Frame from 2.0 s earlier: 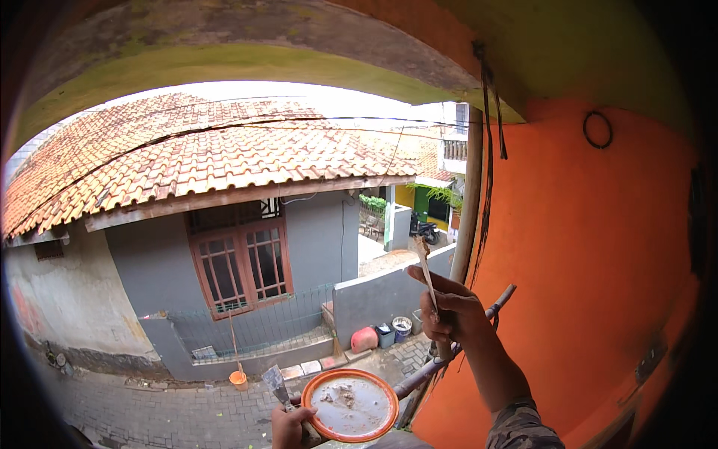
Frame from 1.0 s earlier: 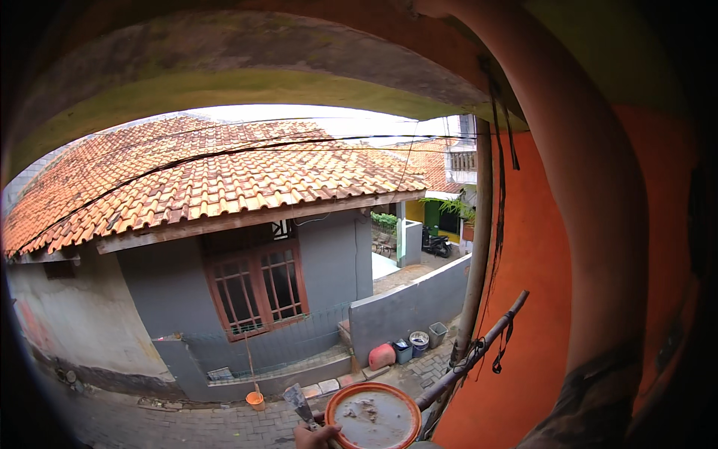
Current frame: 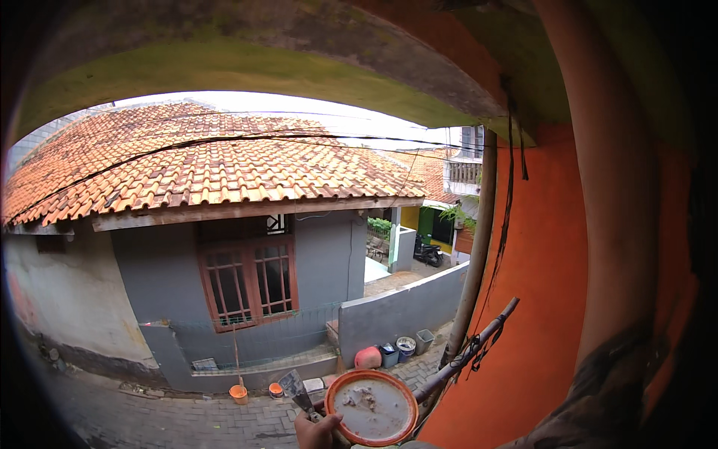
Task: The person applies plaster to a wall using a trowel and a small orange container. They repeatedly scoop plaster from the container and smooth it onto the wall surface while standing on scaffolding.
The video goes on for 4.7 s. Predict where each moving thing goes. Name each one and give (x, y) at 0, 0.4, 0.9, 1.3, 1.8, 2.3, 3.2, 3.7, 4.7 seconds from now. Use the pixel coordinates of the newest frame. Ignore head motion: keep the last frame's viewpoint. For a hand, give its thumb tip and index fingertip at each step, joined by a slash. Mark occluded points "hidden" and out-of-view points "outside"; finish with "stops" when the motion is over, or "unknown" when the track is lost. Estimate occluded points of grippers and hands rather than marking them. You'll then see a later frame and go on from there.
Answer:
rusty brown putty knife: (446, 12) (453, 11) (434, 36) (441, 41) (448, 46) (398, 1) (412, 12) (422, 21) (416, 39)
gray steel putty knife: (309, 409) (303, 413) (300, 413) stops
left hand: (333, 410)/(332, 398) (328, 413)/(328, 403) (327, 417)/(325, 403) (329, 418)/(328, 404) (324, 414)/(326, 409) (325, 416)/(326, 410) (317, 415)/(316, 407) (318, 419)/(316, 405) (319, 417)/(321, 411)
right hand: outside (464, 15)/(470, 20) (446, 58)/(437, 50) (476, 32)/(467, 24) (460, 60)/(444, 43) (409, 29)/(416, 24) (395, 15)/(401, 9) (426, 32)/(398, 5) (424, 49)/(414, 34)

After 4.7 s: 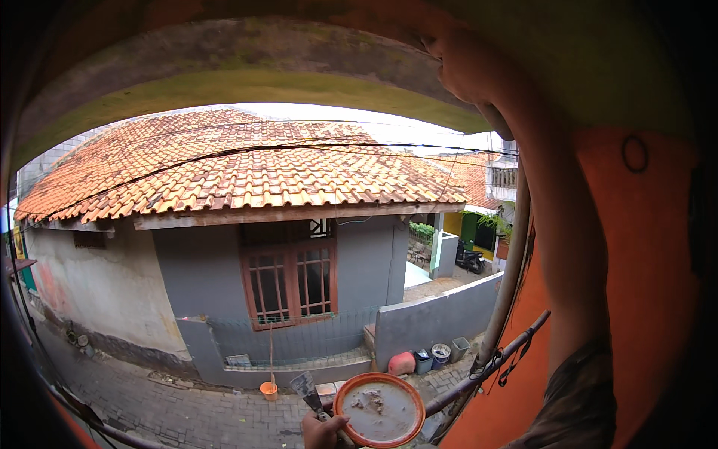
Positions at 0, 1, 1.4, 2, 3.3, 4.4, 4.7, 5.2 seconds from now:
orange-rimmed plaster lid: (379, 411) (372, 411) (369, 412) (362, 415) (301, 411) stops
rusty brown putty knife: (435, 52) (470, 88) (479, 164) (410, 284) (450, 127) (388, 87) (373, 120) (402, 100)
gray steel putty knife: (319, 411) (310, 410) (307, 412) (300, 418) (249, 415) (241, 419) stops
left hand: (339, 412)/(341, 407) (332, 412)/(327, 403) (328, 413)/(333, 413) (317, 415)/(325, 426) (261, 413)/(265, 416) (251, 415)/(258, 420) (255, 414)/(261, 414) (257, 416)/(259, 412)
right hand: (444, 61)/(433, 46) (473, 93)/(463, 69) (494, 159)/(469, 149) (414, 285)/(401, 281) (449, 113)/(452, 106) (409, 74)/(432, 76) (380, 104)/(409, 95) (401, 91)/(432, 84)

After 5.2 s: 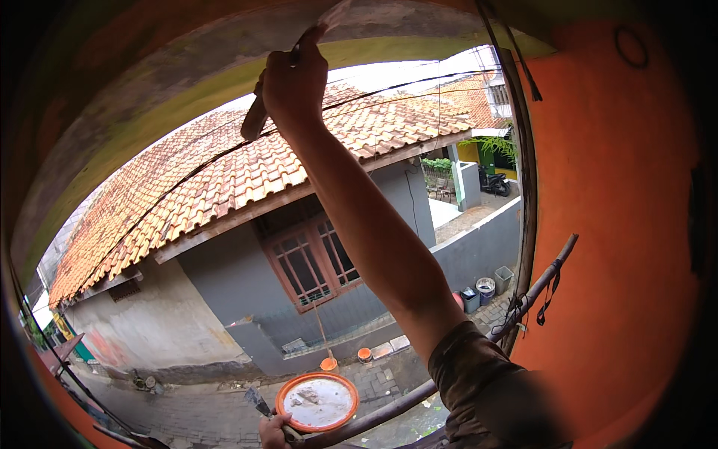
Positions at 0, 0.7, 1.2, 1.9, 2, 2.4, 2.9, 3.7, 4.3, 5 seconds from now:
rusty brown putty knife: (292, 65) (243, 86) (295, 67) (214, 90) (171, 120) (257, 230) (293, 226) (280, 137) (274, 62) (293, 37)
right hand: (281, 57)/(324, 29) (233, 88)/(272, 48) (281, 61)/(322, 41) (206, 90)/(238, 60) (164, 129)/(195, 81) (260, 228)/(244, 222) (288, 217)/(278, 216) outside (269, 42)/(251, 45) (285, 6)/(256, 19)

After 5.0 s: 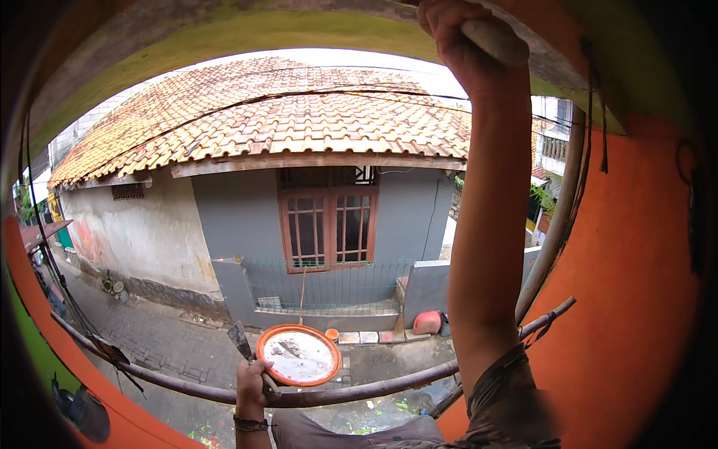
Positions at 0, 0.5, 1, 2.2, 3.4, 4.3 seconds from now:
rusty brown putty knife: (460, 20) (525, 75) (479, 59) (376, 338) (262, 372) (261, 376)
gray steel putty knife: (251, 360) (252, 359) (252, 361) (257, 372) (338, 363) (336, 360)
left hand: (266, 362)/(268, 355) (268, 362)/(269, 354) (267, 363)/(270, 355) (273, 373)/(266, 357) (284, 374)/(270, 355) (285, 376)/(269, 357)
right hand: outside (525, 35)/(480, 11) (490, 33)/(455, 13) (379, 342)/(380, 345) (335, 359)/(344, 370) (333, 356)/(340, 367)

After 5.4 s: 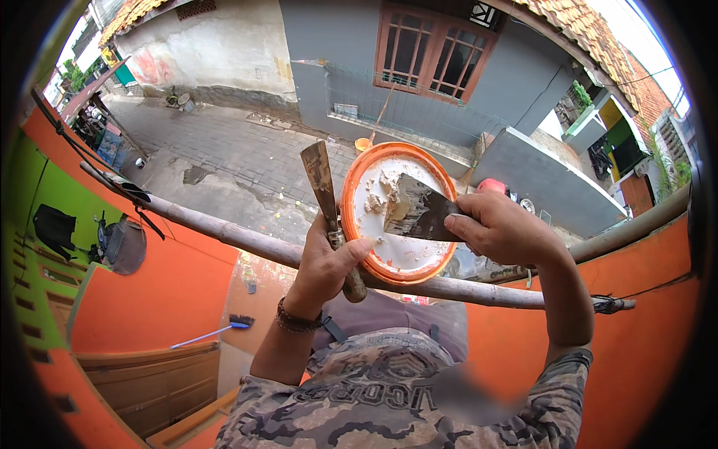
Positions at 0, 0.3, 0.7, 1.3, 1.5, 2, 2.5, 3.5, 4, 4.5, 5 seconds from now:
orange-rimmed plaster lid: (399, 213) (399, 224) (397, 230) (393, 217) (397, 218) (393, 216) (387, 188) (383, 182) (387, 188) stops
rusty brown putty knife: (333, 222) (335, 226) (337, 225) (335, 212) (340, 213) (331, 219) (331, 218) (337, 241) (331, 241) stops
gray steel putty knife: (454, 221) (457, 203) (396, 196) (446, 248) (442, 263) (474, 221) (488, 223) (453, 234) (442, 224) (451, 222) (453, 217)
left hand: (368, 237)/(360, 204) (366, 243)/(361, 207) (362, 237)/(360, 201) (351, 199)/(364, 186) (360, 196)/(370, 188) (351, 208)/(355, 190) (362, 213)/(353, 185) (376, 240)/(349, 203) (372, 248)/(349, 210) (372, 251)/(349, 209) (369, 249)/(354, 215)
right hand: (453, 221)/(463, 229) (447, 199)/(471, 213) (426, 187)/(441, 188) (445, 263)/(442, 245) (452, 274)/(440, 243) (484, 223)/(482, 215) (487, 213)/(501, 235) (454, 227)/(455, 215) (448, 221)/(445, 206) (458, 217)/(457, 203) (462, 212)/(458, 196)

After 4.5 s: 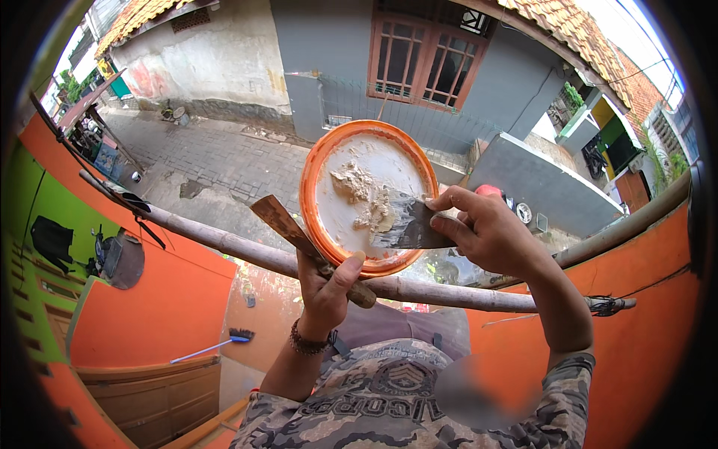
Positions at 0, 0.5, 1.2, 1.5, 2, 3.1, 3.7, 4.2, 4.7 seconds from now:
orange-rimmed plaster lid: (369, 198) (369, 198) (369, 202) (368, 202) (365, 196) (376, 212) (381, 237) (386, 238) (394, 246)
rusty brown putty knife: (314, 254) (312, 252) (308, 256) (309, 251) (315, 248) (317, 239) (313, 234) (314, 233) (324, 232)
gray steel putty knife: (432, 227) (434, 221) (438, 223) (427, 227) (407, 232) (425, 191) (437, 185) (445, 191) (448, 163)
left hand: (353, 258)/(330, 218) (350, 256)/(335, 223) (347, 260)/(331, 225) (348, 258)/(330, 220) (355, 252)/(332, 216) (351, 252)/(339, 213) (339, 257)/(336, 217) (335, 247)/(337, 213) (344, 247)/(347, 216)
right hand: (439, 222)/(437, 208) (442, 217)/(438, 201) (444, 215)/(437, 202) (435, 222)/(431, 212) (410, 227)/(408, 217) (427, 191)/(422, 178) (433, 180)/(421, 168) (444, 189)/(430, 176) (435, 169)/(427, 162)

